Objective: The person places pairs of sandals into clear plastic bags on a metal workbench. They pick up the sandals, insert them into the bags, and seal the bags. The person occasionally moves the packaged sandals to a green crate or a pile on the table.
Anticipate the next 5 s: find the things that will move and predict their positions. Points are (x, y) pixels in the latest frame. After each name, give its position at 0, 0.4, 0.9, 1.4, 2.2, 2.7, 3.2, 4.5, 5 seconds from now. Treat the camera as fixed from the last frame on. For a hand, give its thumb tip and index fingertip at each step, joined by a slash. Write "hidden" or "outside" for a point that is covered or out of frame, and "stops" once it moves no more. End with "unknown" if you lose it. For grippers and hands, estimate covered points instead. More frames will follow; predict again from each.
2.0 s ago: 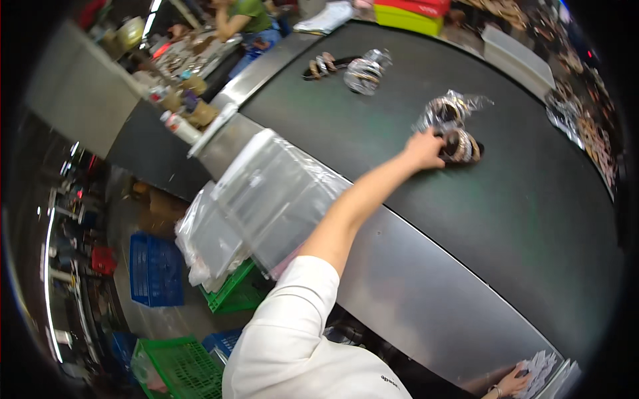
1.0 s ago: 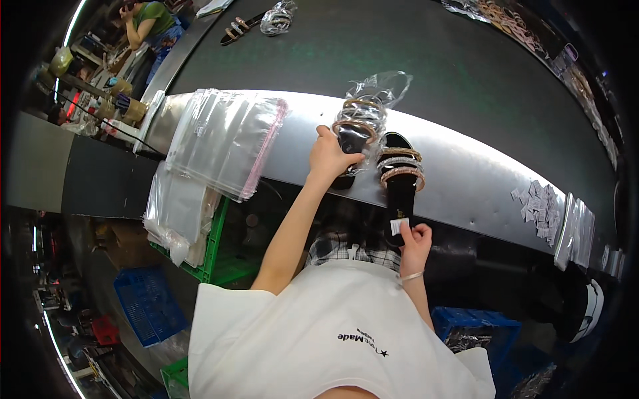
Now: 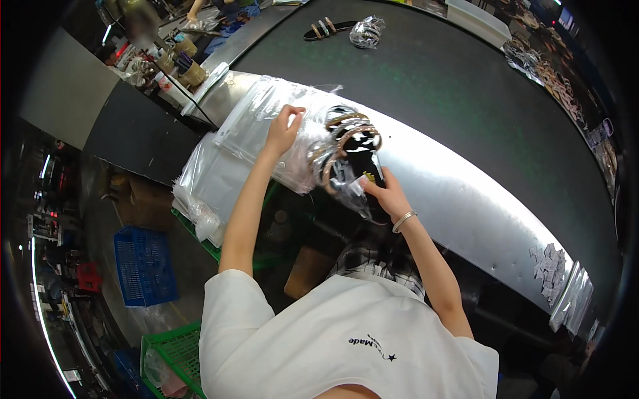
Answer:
black sandal with glitter straps: (359, 155) (359, 152) (347, 157) (443, 136) (464, 184) (469, 186) (469, 186) (458, 207) (524, 225)
plastic-wrapped black strappy sandal: (339, 175) (339, 170) (331, 179) (406, 128) (433, 175) (438, 165) (438, 165) (432, 188) (519, 200)
small white sachet: (359, 186) (363, 184) (349, 184) (428, 172) (452, 193) (463, 203) (463, 203) (447, 223) (534, 232)
clear self-seal plastic bag: (285, 130) (297, 135) (315, 118) (440, 113) (449, 185) (460, 179) (449, 188) (443, 195) (523, 201)
left hand: (296, 115)/(295, 115) (311, 143)/(310, 132) (326, 129)/(330, 124) (395, 172)/(407, 153) (424, 216)/(429, 202) (404, 201)/(404, 212) (384, 204)/(389, 207) (405, 204)/(408, 203) (505, 229)/(505, 208)
right hand: (360, 180)/(365, 172) (365, 180)/(379, 172) (350, 182)/(353, 179) (427, 170)/(430, 168) (451, 202)/(468, 196) (405, 212)/(410, 212) (454, 318)/(455, 316) (553, 312)/(545, 317) (522, 305)/(521, 289)

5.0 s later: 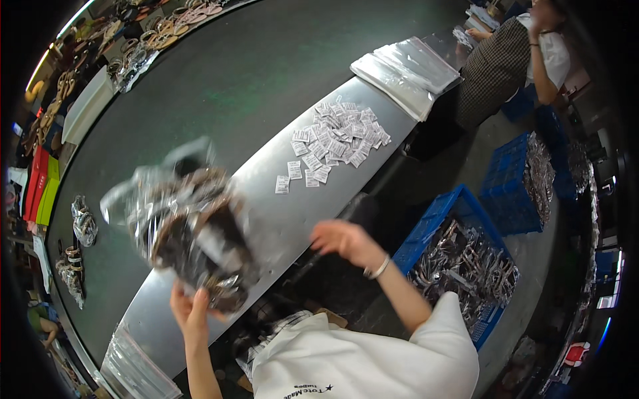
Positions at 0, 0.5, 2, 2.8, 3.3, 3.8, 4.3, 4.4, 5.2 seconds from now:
black sandal with glitter straps: (220, 229) (457, 101) (393, 137) (379, 112) (372, 113) stops
plastic-wrapped black strappy sandal: (182, 244) (413, 117) (352, 150) (354, 123) stops
clear self-seal plastic bag: (192, 224) (435, 102) (372, 140) (365, 116) stops
pile of white sachets: (335, 141) (329, 144) hidden (304, 180) (295, 179) stops
left hand: (203, 289)/(188, 268) (340, 112)/(339, 93) unknown
right hand: (339, 235)/(323, 220) (453, 138)/(456, 131) (387, 169)/(398, 167) (402, 126)/(424, 127) (308, 191)/(319, 179) (335, 204)/(340, 193) (301, 252)/(300, 254) (311, 257)/(308, 258) (358, 312)/(361, 296)

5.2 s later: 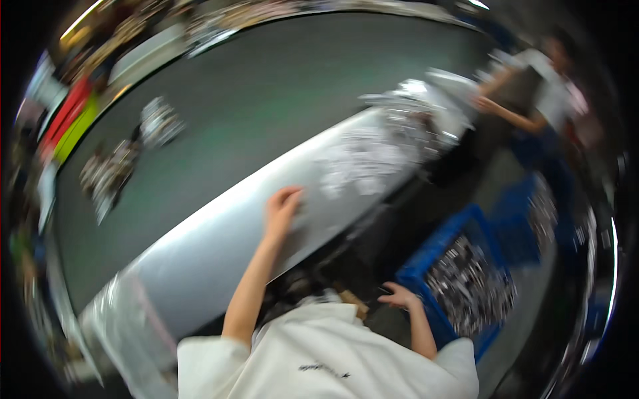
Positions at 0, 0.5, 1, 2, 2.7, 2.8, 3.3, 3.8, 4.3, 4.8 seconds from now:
black sandal with glitter straps: (160, 123) (160, 123) (175, 117) (196, 167) (276, 211) (294, 210) stops
black sandal with glitter straps: (125, 156) (125, 156) (152, 130) (236, 137) (236, 137) (236, 137) (236, 137) (193, 135) (271, 218) (275, 226)
thin clear plastic sleeve: (160, 121) (160, 121) (176, 113) (162, 151) (193, 228) (193, 224) (159, 240) (165, 227) (168, 229) (149, 238)
small white sachet: hidden (319, 242) (313, 234) (300, 200) (305, 227) (311, 210) hidden hidden hidden hidden
left hand: (299, 193)/(302, 192) (148, 162)/(143, 160) (169, 133)/(153, 130) (133, 164)/(129, 165) (154, 233)/(151, 223) (139, 246)/(136, 234) (123, 267)/(119, 262) (123, 266)/(111, 254) (173, 242)/(168, 230) (167, 261)/(169, 248)
right hand: (380, 301)/(382, 289) (316, 247)/(314, 239) (310, 236)/(310, 231) (292, 205)/(299, 201) (291, 234)/(298, 228) (304, 212)/(311, 202) (268, 129)/(254, 116) (221, 141)/(227, 134) (263, 203)/(270, 194) (198, 249)/(203, 220)

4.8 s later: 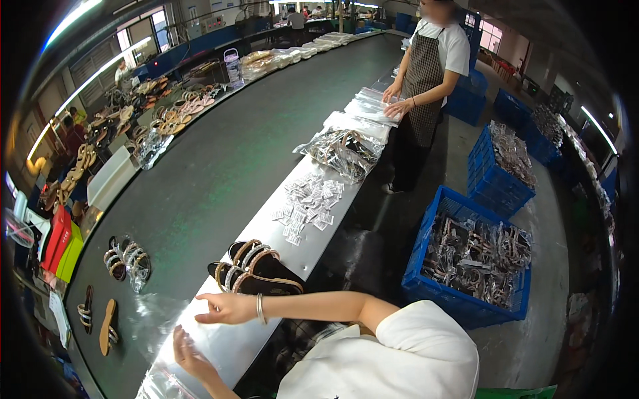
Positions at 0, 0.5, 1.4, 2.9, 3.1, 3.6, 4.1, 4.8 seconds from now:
black sandal with glitter straps: (267, 264) (267, 264) (267, 264) (263, 265) (258, 267) (148, 365) (196, 390) (181, 374)
black sandal with glitter straps: (251, 282) (251, 282) (246, 285) (221, 345) (224, 353) (157, 388) outside (205, 398)
thin clear plastic sleeve: (162, 324) (195, 333) (145, 350) (218, 342) (219, 351) (150, 398) outside outside
clear self-seal plastic bag: hidden hidden hidden hidden hidden outside outside (153, 396)
left hand: (184, 342)/(182, 332) (183, 337)/(189, 328) (172, 362)/(182, 359) (210, 344)/(214, 333) (215, 350)/(206, 343) outside/(159, 392) outside (161, 398)/(157, 395)
right hand: (199, 318)/(198, 299) (203, 330)/(207, 322) (274, 299)/(284, 277) (273, 292)/(282, 263) (268, 293)/(270, 274) (185, 387)/(163, 359) (215, 393)/(203, 376) (206, 391)/(197, 373)

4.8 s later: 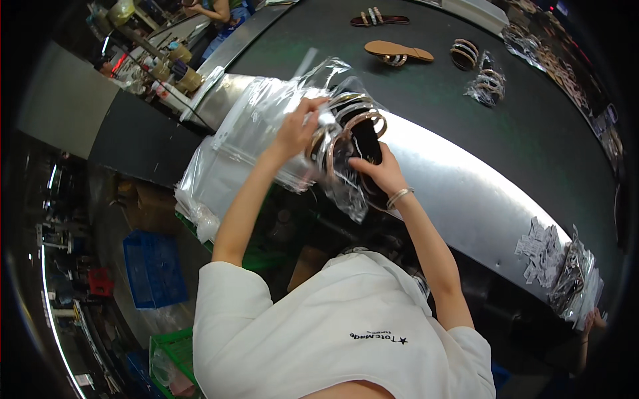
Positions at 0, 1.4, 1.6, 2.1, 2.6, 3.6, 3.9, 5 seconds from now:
black sandal with glitter straps: (361, 135) (536, 168) (540, 163) (471, 166) (466, 168) (466, 168) (445, 212) (594, 269)
black sandal with glitter straps: (335, 165) (492, 152) (506, 145) (441, 154) (428, 151) (428, 151) (406, 188) (590, 252)
thin clear plastic sleeve: (338, 178) (494, 167) (507, 159) (447, 158) (432, 155) (432, 155) (412, 190) hidden
small white sachet: hidden hidden hidden hidden (464, 177) (464, 177) (452, 210) hidden
clear self-seal plastic bag: (324, 105) (529, 137) (522, 131) (462, 163) (458, 160) (442, 169) (430, 200) (593, 255)
left hand: (319, 113)/(320, 107) (462, 148)/(469, 139) (443, 213)/(453, 212) (434, 183)/(435, 180) (395, 193)/(398, 197) (374, 200)/(393, 193) (368, 211)/(370, 210) (475, 81)/(483, 66)
right hand: (350, 168)/(363, 152) (508, 184)/(517, 175) (516, 169)/(524, 169) (457, 169)/(479, 170) (425, 195)/(428, 191) (477, 254)/(476, 247) (451, 254)/(453, 253) (580, 307)/(582, 299)

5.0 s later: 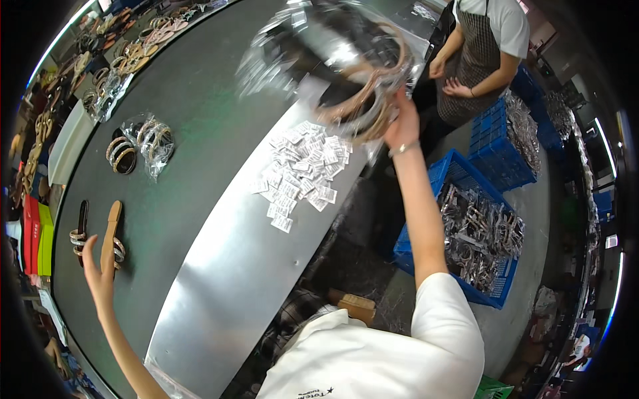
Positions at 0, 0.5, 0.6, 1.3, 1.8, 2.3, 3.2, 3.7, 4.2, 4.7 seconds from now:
black sandal with glitter straps: (349, 70) (367, 88) (348, 94) stops
black sandal with glitter straps: (319, 80) (361, 104) (352, 108) stops
clear self-seal plastic bag: (327, 70) (365, 94) (350, 96) stops
black strappy sandal with tan sole: (113, 239) (115, 221) (111, 230) (239, 322) (231, 313) (213, 295) (213, 295) (217, 287) (219, 326) (124, 317)
thin clear plastic sleeve: hidden hidden hidden hidden outside outside (217, 375) (189, 373) (209, 352) (118, 323)
left hand: (108, 253)/(94, 235) (117, 250)/(105, 233) (114, 250)/(102, 234) (175, 363)/(168, 358) outside outside (175, 359)/(184, 360) (164, 361)/(177, 359) (180, 330)/(181, 325) (179, 344)/(172, 340)
right hand: (401, 89)/(390, 83) (396, 92)/(411, 100) (401, 97)/(419, 102) (242, 306)/(219, 289) (248, 315)/(218, 290) (194, 285)/(176, 264) (203, 349)/(199, 344) (258, 304)/(242, 275) (252, 316)/(229, 308) (150, 300)/(146, 293)

